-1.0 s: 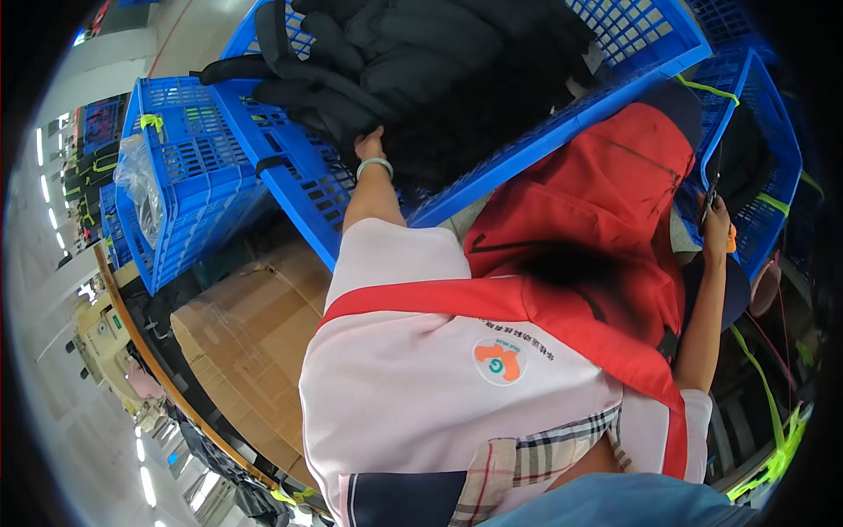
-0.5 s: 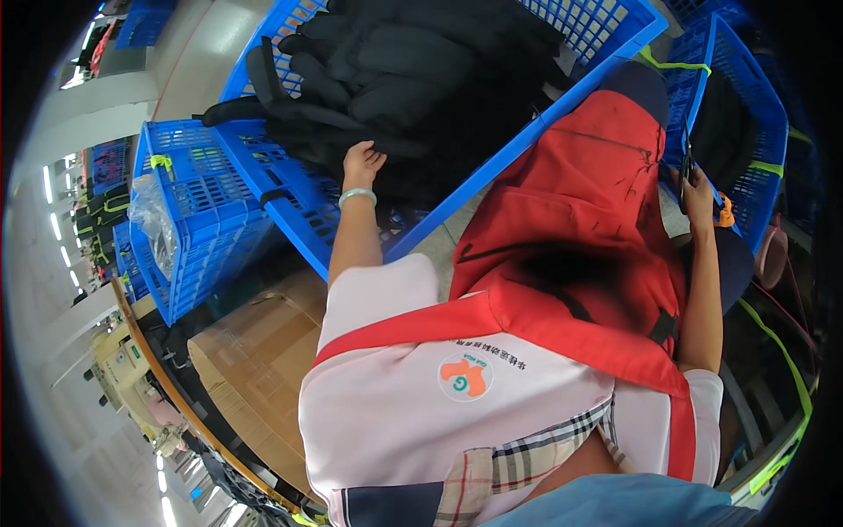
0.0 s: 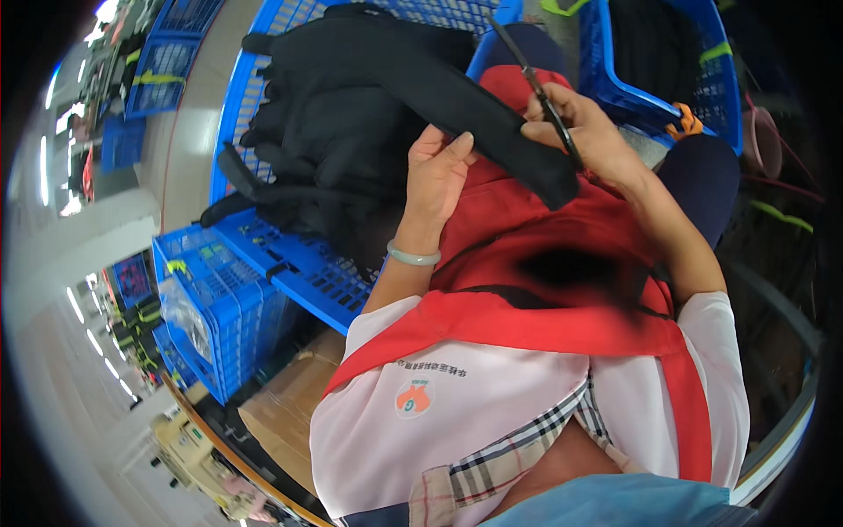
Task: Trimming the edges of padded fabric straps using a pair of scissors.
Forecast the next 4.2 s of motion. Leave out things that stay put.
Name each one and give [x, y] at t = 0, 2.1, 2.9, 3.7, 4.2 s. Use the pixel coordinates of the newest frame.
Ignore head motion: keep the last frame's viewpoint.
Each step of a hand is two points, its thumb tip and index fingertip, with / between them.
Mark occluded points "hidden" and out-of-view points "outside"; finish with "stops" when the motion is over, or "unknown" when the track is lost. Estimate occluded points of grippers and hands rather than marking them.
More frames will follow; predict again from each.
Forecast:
black-handled scissors: [536, 87] [638, 61] [577, 125] [552, 120] [556, 117]
black padded strap: [428, 86] [515, 163] [492, 186] [491, 187] [497, 188]
left hand: [467, 138]/[466, 110] [522, 181]/[519, 162] [511, 58]/[511, 60] [498, 45]/[498, 49] [509, 53]/[510, 58]
right hand: [526, 130]/[534, 119] [600, 83]/[612, 78] [557, 185]/[581, 140] [531, 184]/[559, 138] [536, 166]/[561, 145]

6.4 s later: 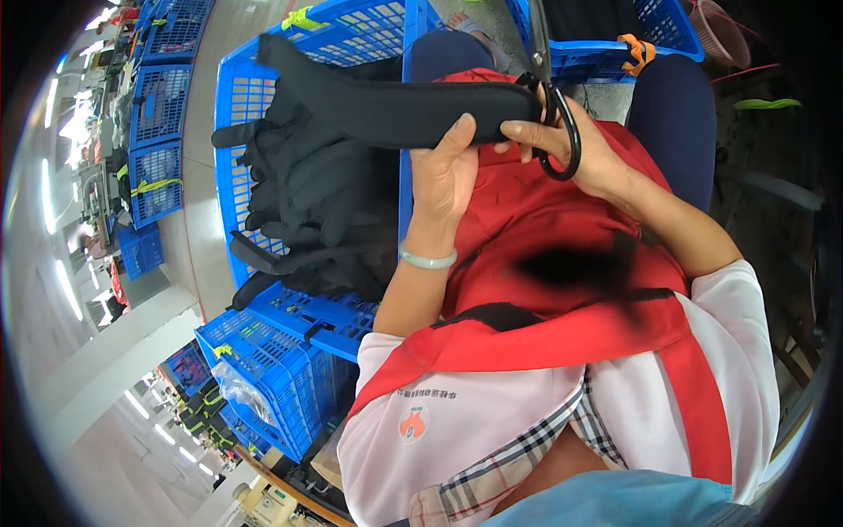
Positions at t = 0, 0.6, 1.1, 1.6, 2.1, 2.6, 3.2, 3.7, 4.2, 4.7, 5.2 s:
black-handled scissors: [543, 72] [519, 98] [534, 138] [531, 144] [530, 147] [528, 142] [534, 141] [532, 150] [532, 148] [531, 142] [521, 128]
black padded strap: [393, 115] [381, 107] [371, 108] [377, 108] [375, 110] [383, 104] [394, 104] [385, 113] [394, 115] [400, 115] [403, 113]
left hand: [471, 123]/[468, 94] [465, 115]/[451, 97] [458, 123]/[444, 101] [461, 130]/[445, 102] [460, 133]/[443, 106] [464, 137]/[447, 110] [469, 140]/[457, 113] [450, 137]/[441, 113] [456, 139]/[448, 117] [469, 142]/[457, 120] [465, 133]/[450, 111]
right hand: [506, 128]/[504, 114] [509, 144]/[514, 122] [543, 213]/[553, 150] [542, 208]/[557, 177] [538, 208]/[554, 173] [542, 199]/[558, 161] [538, 192]/[556, 158] [549, 220]/[546, 148] [542, 204]/[550, 151] [546, 169]/[545, 145] [537, 163]/[538, 133]

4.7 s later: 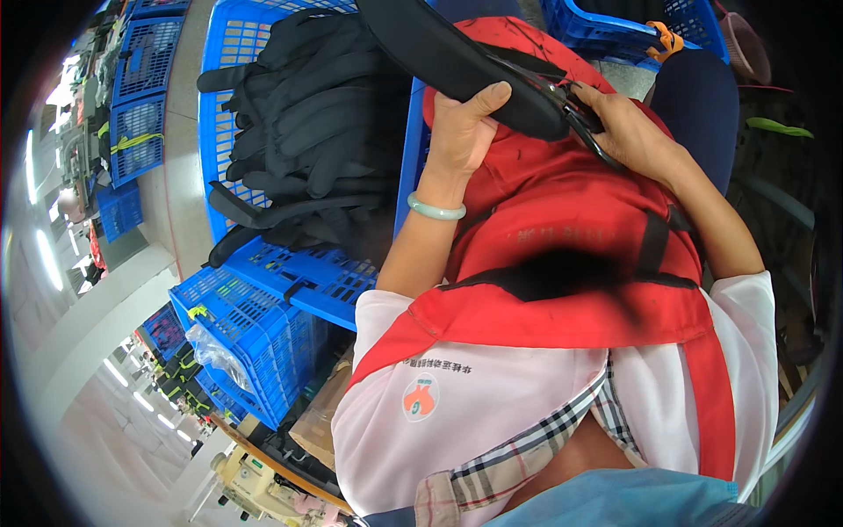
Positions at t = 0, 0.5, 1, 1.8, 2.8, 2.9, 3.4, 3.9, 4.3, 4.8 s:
black-handled scissors: [560, 99] [551, 82] [543, 81] [541, 76] [542, 73] [547, 75] [544, 79] [555, 86] [546, 82] [537, 76]
black padded strap: [424, 46] [427, 44] [425, 43] [438, 45] [453, 65] [459, 63] stops
left hand: [500, 84]/[488, 60] [496, 75]/[480, 50] [484, 70]/[471, 45] [480, 61]/[468, 40] [470, 66]/[452, 44] [480, 69]/[461, 47] [487, 78]/[467, 50] [472, 70]/[459, 46] [478, 71]/[462, 46] [465, 64]/[461, 47]
right hand: [574, 128]/[574, 104] [565, 121]/[567, 91] [562, 124]/[560, 83] [551, 111]/[557, 83] [563, 104]/[565, 75] [569, 108]/[566, 74] [564, 115]/[560, 88] [569, 130]/[568, 91] [568, 119]/[566, 93] [554, 111]/[555, 86]

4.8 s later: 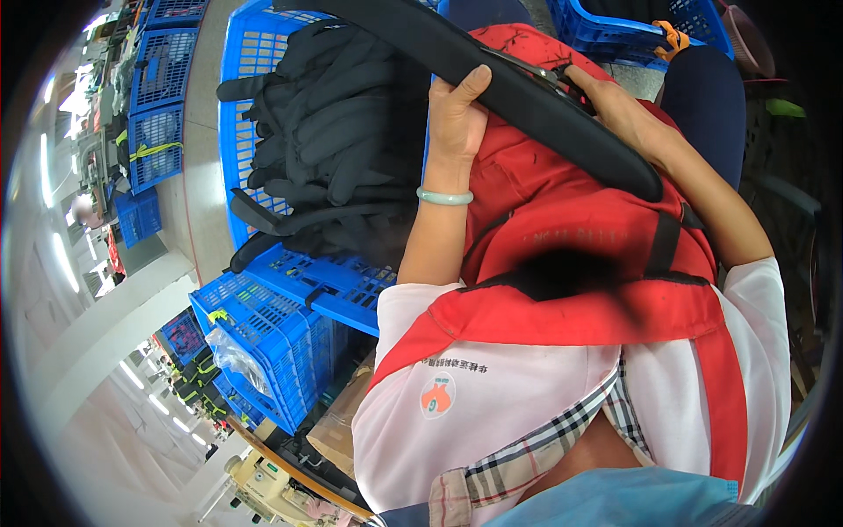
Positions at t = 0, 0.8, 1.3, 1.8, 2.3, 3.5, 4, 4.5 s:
black-handled scissors: [551, 79] [551, 74] [547, 76] [540, 78] [542, 75] [530, 74] [525, 75] [514, 68]
black padded strap: [477, 69] [479, 74] [483, 80] [479, 75] [481, 75] [480, 76] [485, 81] [489, 85]
right hand: [569, 113]/[569, 89] [583, 110]/[568, 70] [572, 108]/[566, 75] [558, 110]/[559, 81] [559, 112]/[557, 79] [549, 106]/[548, 78] [536, 100]/[539, 78] [525, 94]/[533, 79]

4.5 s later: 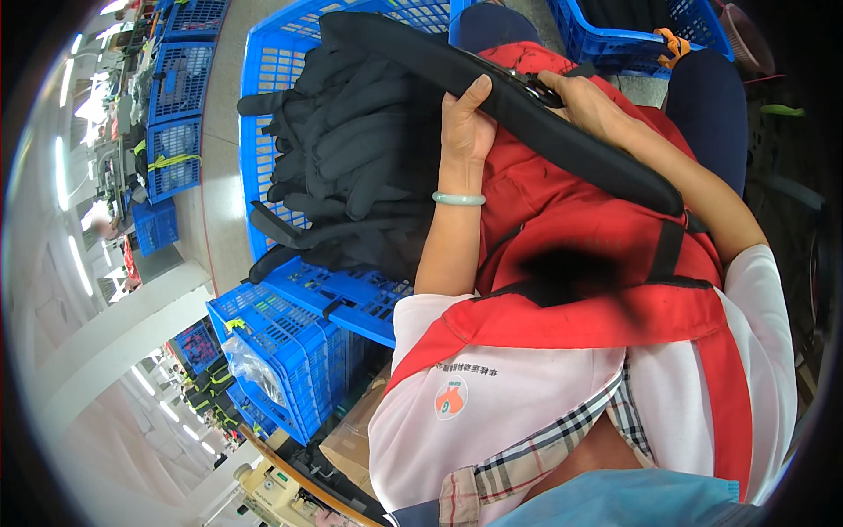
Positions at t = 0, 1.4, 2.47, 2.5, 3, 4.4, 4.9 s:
black-handled scissors: [524, 83] outside [602, 37] [600, 35] [572, 37] [588, 30] [606, 10]
black padded strap: [501, 100] [606, 6] hidden hidden hidden hidden hidden
black padded strap: hidden hidden [353, 233] [351, 233] [360, 140] [412, 27] [523, 162]
left hand: [490, 81]/[480, 64] [606, 89]/[611, 79] [383, 206]/[387, 207] [379, 208]/[383, 210] [338, 149]/[343, 123] [444, 51]/[434, 33] [532, 194]/[525, 174]
right hand: [535, 108]/[543, 93] [588, 5]/[590, 6] [599, 51]/[598, 46] [599, 51]/[598, 44] [548, 47]/[553, 45] [573, 70]/[579, 58] [586, 42]/[590, 40]

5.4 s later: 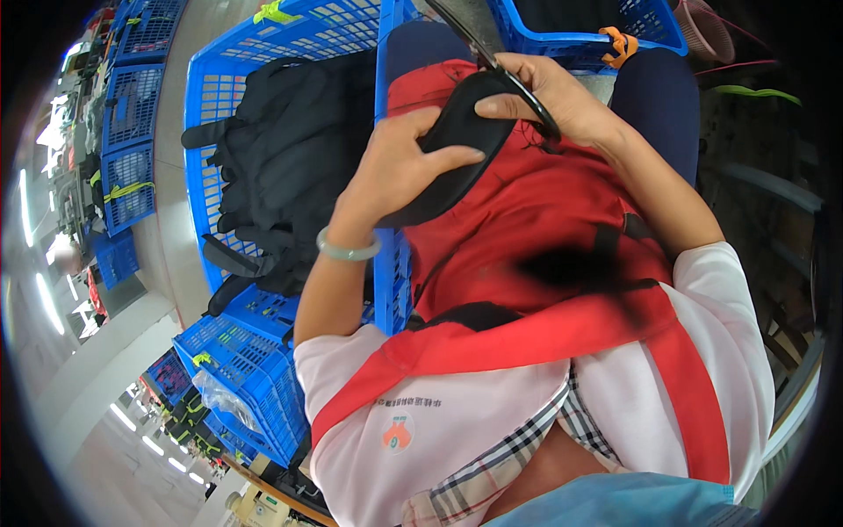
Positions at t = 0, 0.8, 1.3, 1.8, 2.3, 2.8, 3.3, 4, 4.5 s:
black-handled scissors: [493, 66] [512, 84] [453, 79] [459, 74] [530, 87] [579, 123] [612, 138] [625, 132] [617, 114]
black padded strap: [421, 200] [406, 208] [381, 187] [386, 184] [416, 197] [430, 215] [448, 223] [463, 224] [411, 160]
left hand: [470, 161]/[455, 139] [424, 82]/[420, 69] [365, 37]/[351, 17] [376, 38]/[365, 22] [456, 70]/[447, 54] [517, 130]/[510, 115] [554, 164]/[549, 142] [570, 179]/[567, 157] [515, 153]/[533, 134]
right hand: [484, 105]/[485, 94] [508, 149]/[508, 108] [454, 168]/[458, 102] [458, 148]/[464, 107] [531, 151]/[543, 112] [584, 182]/[599, 145] [627, 197]/[642, 149] [648, 188]/[664, 132] [617, 156]/[641, 143]

